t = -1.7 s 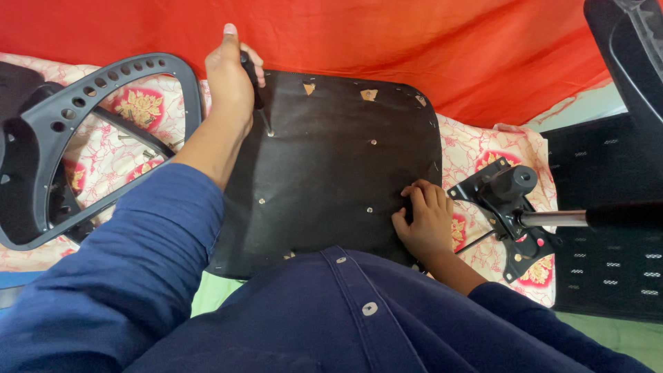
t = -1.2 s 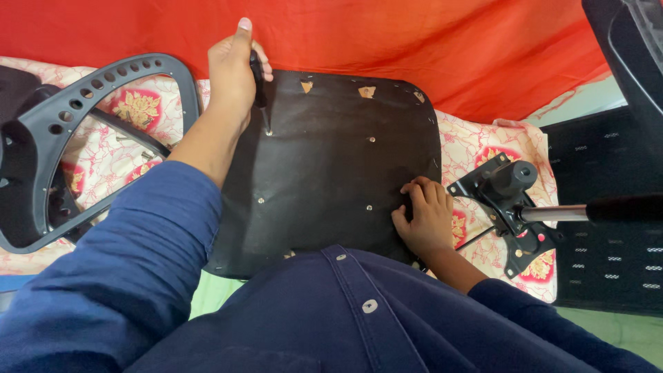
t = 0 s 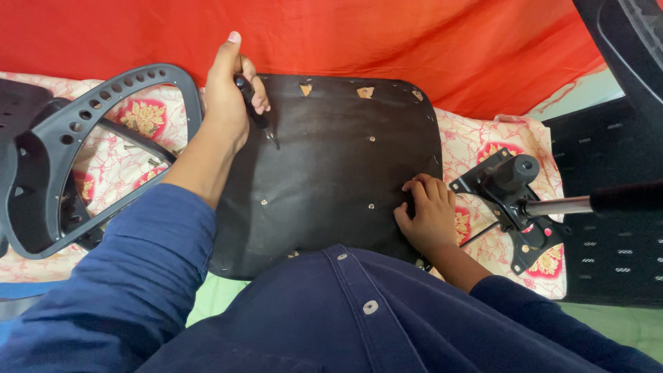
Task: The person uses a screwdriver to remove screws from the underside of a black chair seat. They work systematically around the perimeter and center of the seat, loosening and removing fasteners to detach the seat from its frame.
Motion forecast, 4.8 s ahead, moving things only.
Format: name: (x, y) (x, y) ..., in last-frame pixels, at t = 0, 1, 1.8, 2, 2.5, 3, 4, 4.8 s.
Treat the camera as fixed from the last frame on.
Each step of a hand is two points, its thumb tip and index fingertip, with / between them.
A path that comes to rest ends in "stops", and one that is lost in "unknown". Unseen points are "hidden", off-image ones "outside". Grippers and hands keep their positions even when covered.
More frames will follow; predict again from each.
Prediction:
black-handled screwdriver: (257, 112) (375, 101) (377, 96) (381, 102) (380, 101) (251, 96) (240, 103) (233, 101)
left hand: (231, 35)/(245, 77) (390, 35)/(376, 64) (388, 22)/(385, 67) (416, 38)/(394, 63) (408, 55)/(393, 83) (229, 40)/(231, 63) (223, 50)/(225, 72) (196, 42)/(206, 67)

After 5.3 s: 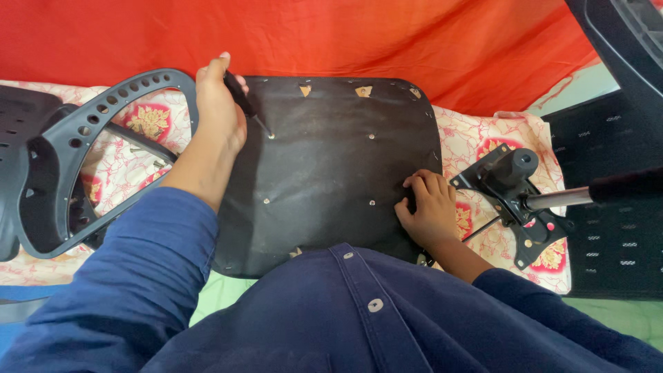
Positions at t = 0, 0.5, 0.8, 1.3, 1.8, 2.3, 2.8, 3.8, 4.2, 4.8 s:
black-handled screwdriver: (246, 104) (256, 105) (246, 106) (247, 106) (252, 106) (241, 103) (256, 110) (289, 112) (293, 131) (333, 144)
left hand: (218, 53)/(223, 66) (232, 52)/(251, 76) (208, 49)/(226, 72) (210, 52)/(233, 77) (225, 42)/(239, 70) (196, 48)/(221, 70) (253, 66)/(244, 86) (285, 78)/(287, 91) (302, 87)/(298, 108) (351, 148)/(338, 152)
right hand: (405, 202)/(407, 186) (404, 203)/(408, 187) (404, 203)/(407, 187) (403, 203)/(406, 187) (400, 203)/(404, 187) (400, 204)/(404, 188) (403, 203)/(406, 187) (426, 202)/(433, 177) stops

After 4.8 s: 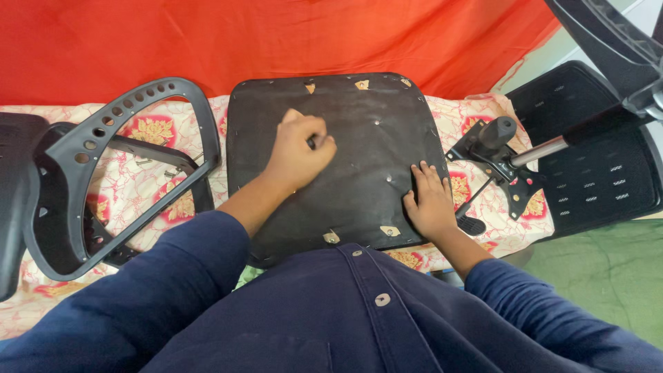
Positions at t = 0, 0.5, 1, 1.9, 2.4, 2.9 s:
black-handled screwdriver: (312, 141) (303, 162) (289, 163) (282, 175) stops
left hand: (330, 144)/(316, 149) (334, 225)/(319, 208) (320, 212)/(312, 184) (302, 150)/(255, 90) (310, 167)/(284, 187) (303, 130)/(282, 209)
right hand: (410, 194)/(416, 166) (406, 195)/(410, 167) (381, 201)/(394, 165) (323, 151)/(353, 84) (341, 150)/(351, 178) (381, 117)/(403, 173)

